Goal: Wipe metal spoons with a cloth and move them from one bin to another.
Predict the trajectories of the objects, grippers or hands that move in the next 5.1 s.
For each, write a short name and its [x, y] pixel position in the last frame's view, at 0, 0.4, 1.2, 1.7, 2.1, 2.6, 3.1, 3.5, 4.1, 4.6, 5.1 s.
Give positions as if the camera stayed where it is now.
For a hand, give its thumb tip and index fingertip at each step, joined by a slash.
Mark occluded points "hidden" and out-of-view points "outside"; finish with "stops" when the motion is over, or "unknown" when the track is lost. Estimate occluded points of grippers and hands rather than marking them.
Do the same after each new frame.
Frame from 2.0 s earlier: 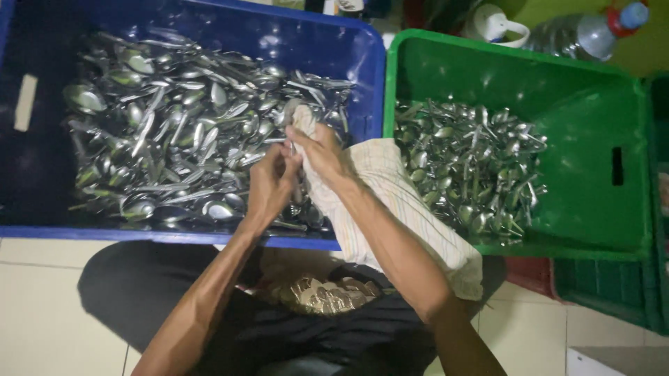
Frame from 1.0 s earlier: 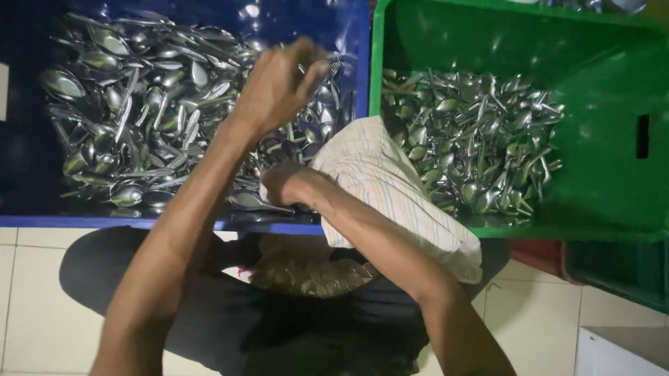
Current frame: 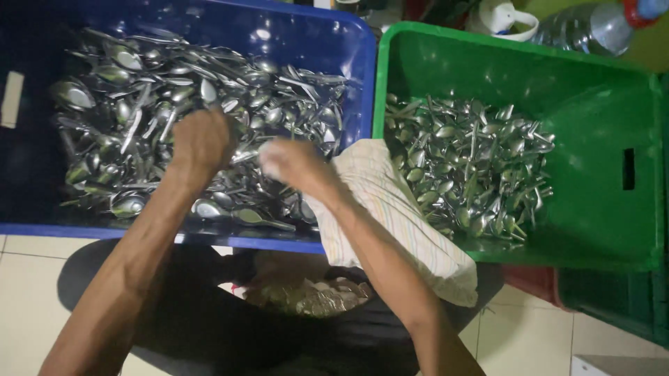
metal spoon: [243, 155] [270, 131] [255, 152] [262, 148] [285, 93] [289, 90] [225, 119] [272, 134] [287, 153] [285, 153] [294, 151]
left hand: [224, 119]/[218, 126] [242, 132]/[244, 140] [230, 143]/[233, 143] [226, 129]/[224, 133] [252, 136]/[255, 147] [299, 157]/[287, 164] [230, 114]/[255, 118] [262, 140]/[281, 153] [272, 147]/[285, 164] [280, 155]/[285, 161] [288, 156]/[289, 153]
right hand: [275, 168]/[268, 167] [293, 124]/[286, 113] [289, 142]/[280, 144] [287, 163]/[292, 173] [295, 125]/[295, 123] [302, 116]/[292, 120] [291, 154]/[285, 156] [287, 122]/[285, 116] [297, 124]/[297, 123] [295, 117]/[286, 108] [311, 112]/[306, 110]

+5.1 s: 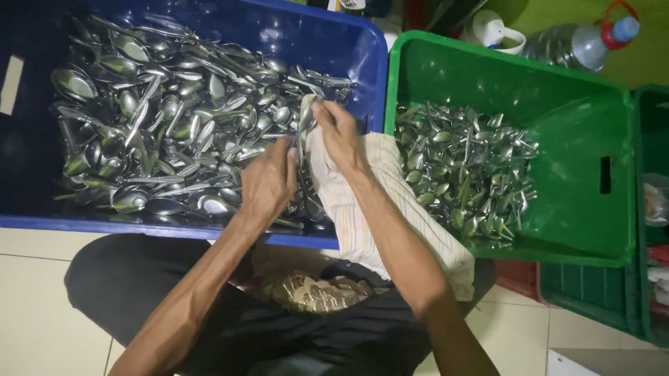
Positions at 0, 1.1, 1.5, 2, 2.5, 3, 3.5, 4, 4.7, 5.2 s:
metal spoon: [299, 146] [299, 133] [263, 144] [251, 116] [251, 133] [268, 129] [288, 139] [283, 139] [298, 132] [246, 91]
left hand: [294, 150]/[294, 148] [300, 149]/[296, 165] [254, 107]/[273, 129] [249, 104]/[265, 121] [288, 133]/[271, 142] [255, 122]/[282, 139] [287, 147]/[299, 168] [274, 145]/[285, 156] [297, 146]/[290, 142] [209, 62]/[221, 59]
right hand: [317, 108]/[312, 106] [293, 126]/[298, 118] [275, 143]/[261, 153] [268, 159]/[265, 143] [308, 122]/[320, 103] [312, 113]/[308, 100] [293, 120]/[294, 116] [324, 103]/[324, 100] [297, 127]/[305, 140] [283, 170]/[297, 182]

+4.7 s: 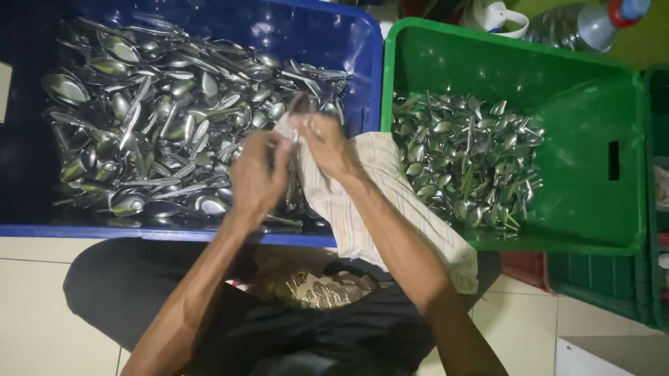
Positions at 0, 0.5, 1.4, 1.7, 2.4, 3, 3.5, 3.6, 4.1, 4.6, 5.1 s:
metal spoon: [293, 131] [237, 91] hidden hidden hidden hidden hidden hidden hidden hidden hidden
metal spoon: hidden hidden hidden hidden [239, 134] [257, 153] [301, 78] [300, 79] [253, 116] [276, 129] [289, 139]
left hand: [292, 145]/[285, 141] [197, 63]/[209, 60] [309, 144]/[308, 145] [269, 113]/[267, 117] [234, 134]/[230, 145] [235, 135]/[230, 141] [328, 182]/[313, 172] [326, 174]/[313, 185] [270, 114]/[286, 117] [272, 133]/[287, 150] [284, 142]/[291, 167]
right hand: [291, 126]/[300, 137] [280, 169]/[295, 181] [286, 203]/[289, 203] [284, 181]/[286, 190] [327, 100]/[322, 99] [282, 176]/[284, 175] [305, 111]/[305, 118] [306, 115]/[307, 118] [284, 152]/[283, 156] [307, 118]/[301, 105] [296, 116]/[298, 114]

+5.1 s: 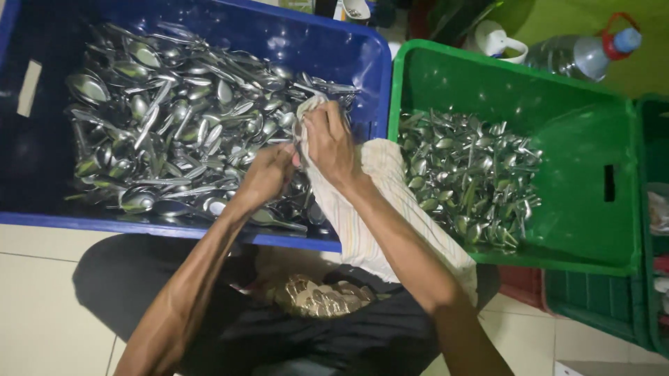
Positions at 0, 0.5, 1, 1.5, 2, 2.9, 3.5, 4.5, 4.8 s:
metal spoon: [295, 144] [288, 140] [286, 141] [307, 153] [288, 183] [279, 142] [252, 138] hidden hidden
left hand: [289, 146]/[295, 172] [278, 149]/[292, 159] [288, 151]/[296, 159] [301, 155]/[299, 143] [273, 133]/[288, 121] [258, 117]/[288, 124] [231, 103]/[264, 115] [302, 150]/[299, 153] [293, 143]/[292, 143]
right hand: [303, 122]/[304, 120] [330, 111]/[328, 103] [306, 125]/[294, 116] [313, 128]/[313, 126] [305, 134]/[300, 137] [317, 129]/[313, 125] [274, 159]/[273, 154] [279, 211]/[283, 214] [276, 223]/[287, 220]

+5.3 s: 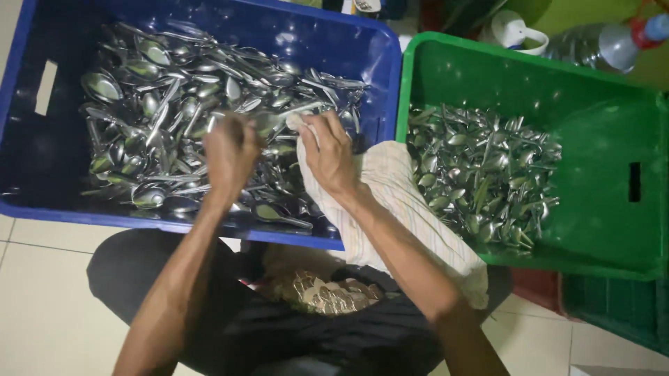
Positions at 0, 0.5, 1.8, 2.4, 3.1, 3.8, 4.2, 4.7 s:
metal spoon: [277, 118] [281, 125] [289, 132] [322, 96] [282, 122] [287, 131] [298, 138] [302, 146]
left hand: [254, 126]/[254, 129] [270, 133]/[271, 133] [264, 99]/[269, 98] [329, 171]/[317, 182] [279, 127]/[294, 140] [282, 130]/[289, 142] [295, 141]/[301, 154] [300, 151]/[300, 155]
right hand: [299, 132]/[299, 126] [298, 118]/[302, 119] [304, 139]/[293, 142] [325, 111]/[325, 111] [299, 123]/[295, 109] [321, 110]/[319, 105] [312, 114]/[306, 108] [318, 113]/[313, 109]

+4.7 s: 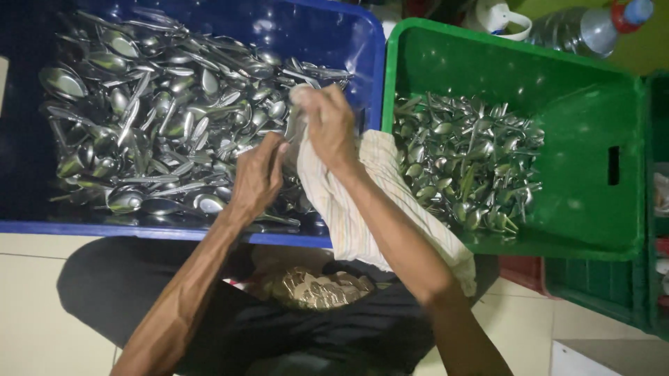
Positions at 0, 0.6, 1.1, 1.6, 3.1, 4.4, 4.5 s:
metal spoon: [290, 141] [294, 135] [268, 155] [262, 146] hidden hidden hidden
left hand: [288, 146]/[288, 151] [302, 142]/[279, 120] [243, 104]/[274, 100] [239, 107]/[266, 101] [282, 151]/[282, 144] [311, 131]/[306, 139] [312, 127]/[307, 133]
right hand: [305, 107]/[300, 102] [299, 128]/[299, 129] [285, 132]/[282, 130] [264, 153]/[259, 153] [274, 219]/[280, 220] [271, 220]/[276, 218] [270, 217]/[274, 218]

